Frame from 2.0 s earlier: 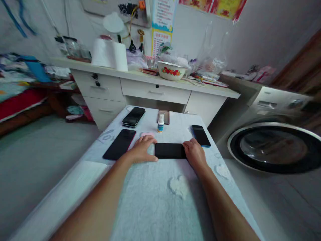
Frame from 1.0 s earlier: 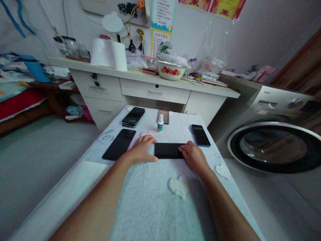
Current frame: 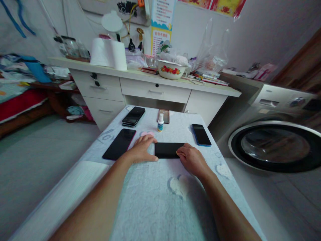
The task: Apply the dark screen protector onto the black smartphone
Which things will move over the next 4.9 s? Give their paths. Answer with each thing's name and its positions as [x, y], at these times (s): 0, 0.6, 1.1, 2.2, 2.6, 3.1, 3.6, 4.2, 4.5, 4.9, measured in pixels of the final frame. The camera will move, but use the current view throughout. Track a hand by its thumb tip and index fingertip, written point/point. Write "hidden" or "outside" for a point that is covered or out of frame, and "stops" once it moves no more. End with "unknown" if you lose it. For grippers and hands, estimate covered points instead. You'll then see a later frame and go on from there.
right hand: [180, 153]/[177, 156] [189, 151]/[187, 152] [184, 152]/[182, 154] [189, 152]/[188, 154] [190, 155]/[187, 156] [183, 156]/[179, 158] [179, 157]/[176, 158] [186, 156]/[183, 157] [189, 154]/[186, 156] [191, 153]/[189, 154]

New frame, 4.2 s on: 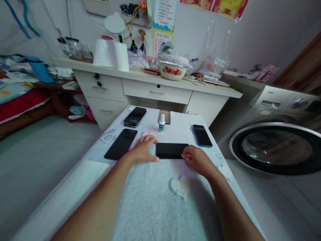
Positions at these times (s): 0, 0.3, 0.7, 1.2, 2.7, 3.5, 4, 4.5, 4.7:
left hand: [157, 160]/[157, 144] [156, 160]/[158, 145] [156, 161]/[158, 145] [156, 161]/[158, 144] [158, 160]/[159, 144] [158, 158]/[161, 146] [158, 157]/[160, 147] [160, 155]/[162, 148] [161, 156]/[163, 150]
right hand: [187, 156]/[184, 158] [190, 155]/[187, 157] [193, 154]/[190, 155] [187, 150]/[185, 151] [190, 145]/[186, 144] [197, 145]/[193, 143] [197, 146]/[194, 144] [199, 144]/[196, 140] [199, 144]/[196, 141]

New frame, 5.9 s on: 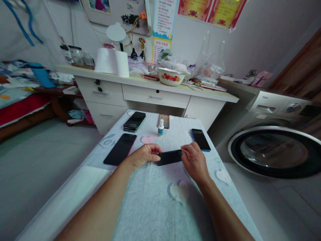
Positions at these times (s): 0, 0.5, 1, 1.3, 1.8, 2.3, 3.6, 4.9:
right hand: [185, 152]/[181, 150] [192, 149]/[188, 146] [190, 148]/[187, 147] [186, 150]/[182, 148] [180, 153]/[175, 150] [191, 150]/[188, 149] [171, 153]/[167, 151] [168, 154]/[163, 153]

